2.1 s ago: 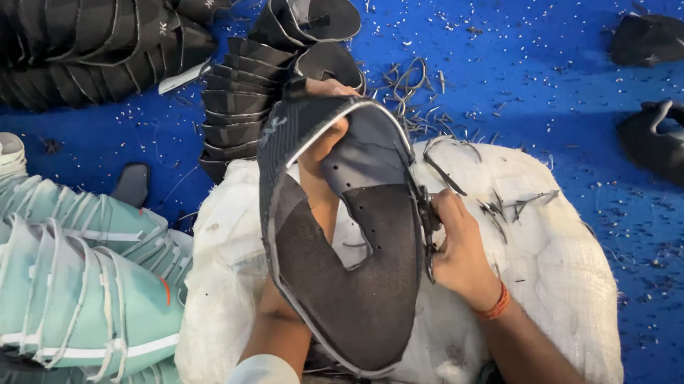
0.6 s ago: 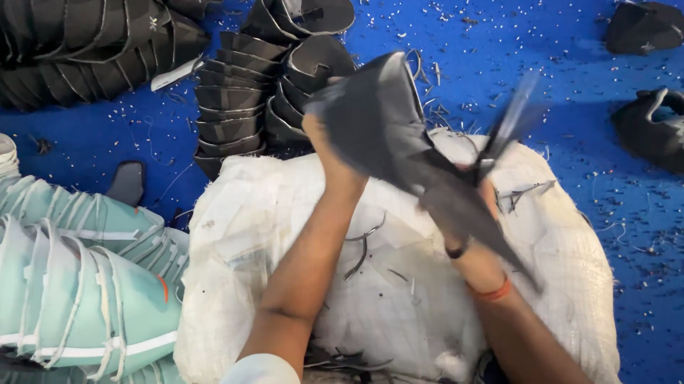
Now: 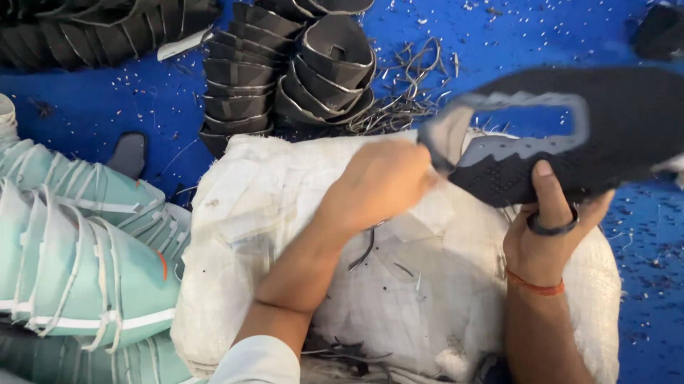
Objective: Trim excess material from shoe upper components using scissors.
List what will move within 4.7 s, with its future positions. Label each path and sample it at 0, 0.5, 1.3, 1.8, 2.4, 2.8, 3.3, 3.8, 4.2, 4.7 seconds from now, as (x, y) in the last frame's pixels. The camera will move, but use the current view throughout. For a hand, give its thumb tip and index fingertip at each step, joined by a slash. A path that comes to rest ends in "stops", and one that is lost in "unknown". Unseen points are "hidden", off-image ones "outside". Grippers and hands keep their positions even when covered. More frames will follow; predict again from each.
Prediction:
large black-handled scissors: (572, 203) hidden hidden hidden hidden hidden (568, 252) (575, 236) (579, 233) (561, 247)
black shoe upper with grey eyelet trim: (556, 133) (444, 185) (452, 170) (427, 183) (459, 183) (482, 185) (527, 188) (566, 150) (592, 152) (557, 150)
left hand: (449, 182)/(418, 180) (395, 313)/(407, 287) (286, 305)/(293, 283) (298, 298)/(301, 275) (323, 273)/(322, 250) (384, 222)/(376, 193) (471, 168)/(474, 125) (466, 190)/(470, 88) (481, 188)/(489, 80) (445, 141)/(456, 68)
right hand: (539, 168)/(589, 135) (410, 226)/(424, 205) (407, 279)/(411, 261) (432, 281)/(430, 262) (464, 289)/(459, 269) (405, 223)/(395, 208) (563, 213)/(544, 188) (541, 209)/(559, 173) (547, 210)/(571, 171) (522, 230)/(534, 170)

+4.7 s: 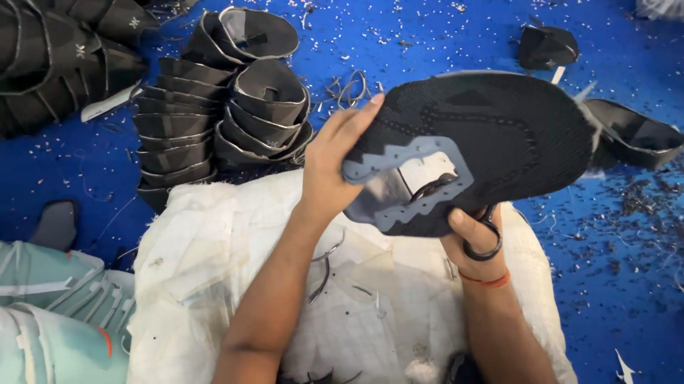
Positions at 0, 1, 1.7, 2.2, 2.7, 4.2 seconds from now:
large black-handled scissors: (486, 226) (420, 177) (427, 178) (438, 166) (534, 152) (391, 156)
black shoe upper with grey eyelet trim: (465, 149) (309, 113) (327, 104) (394, 98) (434, 117) hidden
left hand: (381, 155)/(376, 95) (365, 139)/(379, 119) (378, 142)/(393, 134) (401, 153)/(412, 142) (358, 175)/(379, 88) (329, 143)/(329, 143)
right hand: (455, 218)/(454, 169) (395, 206)/(412, 175) (399, 202)/(412, 181) (414, 200)/(419, 201) (497, 178)/(481, 158) (368, 171)/(370, 166)

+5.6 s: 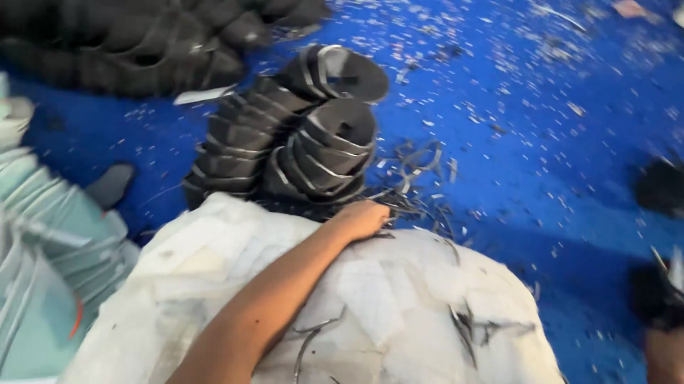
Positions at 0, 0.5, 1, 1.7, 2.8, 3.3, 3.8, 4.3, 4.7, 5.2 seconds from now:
large black-handled scissors: hidden hidden hidden (537, 262) (488, 269) (538, 317) (352, 359) (365, 348) (369, 341) (375, 353)
black shoe upper with navy heel lining: (654, 297) (633, 252) (603, 189) (403, 233) (392, 279) (354, 255) (296, 245) (310, 250) (304, 251) (302, 255)
left hand: (384, 218)/(381, 221) (384, 227)/(383, 229) (407, 189)/(408, 167) (456, 213)/(474, 195) (423, 181)/(429, 174) (423, 188)/(448, 167) (344, 148)/(348, 164) (347, 182)/(380, 147) (346, 184)/(380, 151) (359, 188)/(396, 177)

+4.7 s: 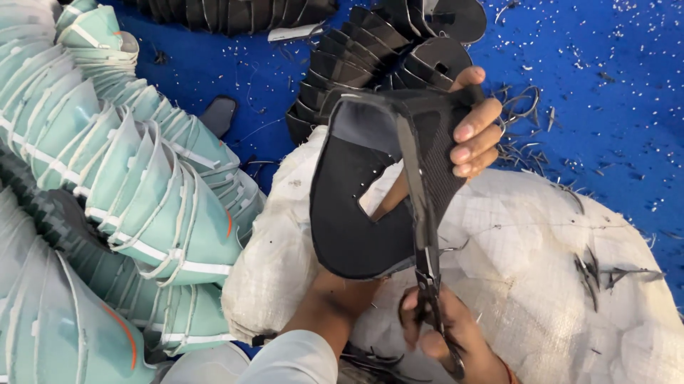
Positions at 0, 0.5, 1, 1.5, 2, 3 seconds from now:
large black-handled scissors: (426, 275) (435, 286) (440, 277) (447, 288) (458, 288) (444, 283)
black shoe upper with navy heel lining: (383, 181) (387, 183) (393, 181) (398, 189) (402, 194) (383, 195)
left hand: (432, 113)/(483, 73) (453, 115)/(509, 100) (471, 126)/(523, 111) (474, 141)/(526, 129) (477, 155)/(542, 153) (451, 165)/(463, 171)
right hand: (427, 341)/(410, 302) (441, 350)/(416, 309) (434, 340)/(421, 306) (429, 339)/(429, 313) (439, 335)/(437, 308) (457, 350)/(425, 310)

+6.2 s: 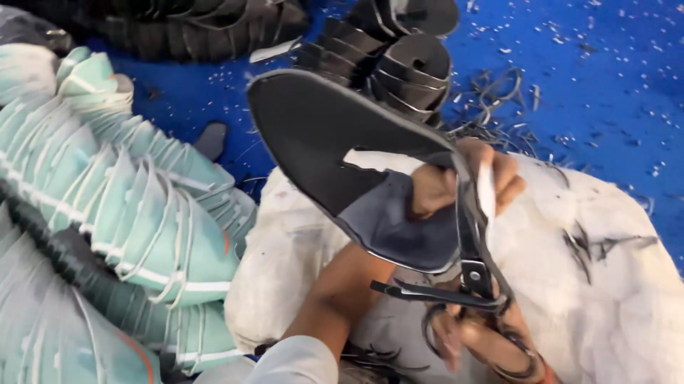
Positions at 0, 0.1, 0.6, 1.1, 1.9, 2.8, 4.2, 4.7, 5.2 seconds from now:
large black-handled scissors: (474, 275) (470, 276) (469, 279) (461, 284) (494, 288) (500, 281) (554, 269) (586, 277) (581, 288)
black shoe upper with navy heel lining: (369, 171) (367, 168) (361, 172) (360, 170) (387, 140) (396, 142) (452, 171) (459, 182) (465, 189)
left hand: (447, 181)/(473, 194) (443, 180)/(471, 196) (442, 205)/(463, 211) (430, 211)/(458, 221) (429, 141)/(462, 105) (445, 145)/(477, 128) (486, 211)/(526, 198) (493, 225)/(515, 220) (496, 229)/(522, 220)
right hand: (460, 328)/(454, 307) (454, 332)/(450, 307) (450, 318)/(441, 310) (458, 343)/(449, 315) (544, 352)/(472, 329) (497, 331)/(483, 321) (634, 334)/(532, 312) (676, 341)/(552, 331) outside/(556, 344)

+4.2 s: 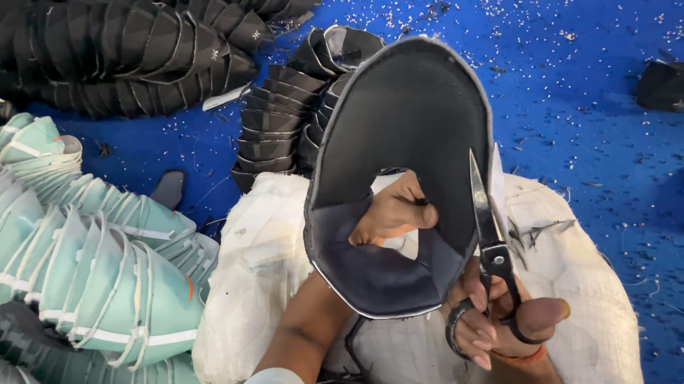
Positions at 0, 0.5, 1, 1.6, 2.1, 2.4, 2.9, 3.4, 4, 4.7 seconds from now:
large black-handled scissors: (496, 259) (521, 262) (518, 271) (527, 265) (530, 274) (537, 262) (562, 214) (480, 214) (490, 212) (484, 217)
black shoe upper with navy heel lining: (398, 181) (406, 191) (412, 197) (411, 203) (425, 223) (421, 220) (412, 167) (403, 155) (423, 166) (423, 164)
left hand: (430, 214)/(462, 199) (440, 226)/(458, 220) (443, 230)/(463, 220) (442, 240)/(452, 237) (442, 263)/(442, 255) (443, 262)/(447, 256) (437, 194)/(433, 195) (426, 168)/(435, 160) (438, 181)/(449, 172) (437, 182)/(442, 180)
right hand: (565, 305)/(484, 301) (595, 304)/(502, 315) (614, 309)/(505, 325) (607, 308)/(511, 316) (599, 332)/(514, 322) (600, 318)/(521, 312) (525, 245)/(520, 212) (469, 242)/(488, 206) (476, 235)/(491, 220) (479, 232)/(488, 226)

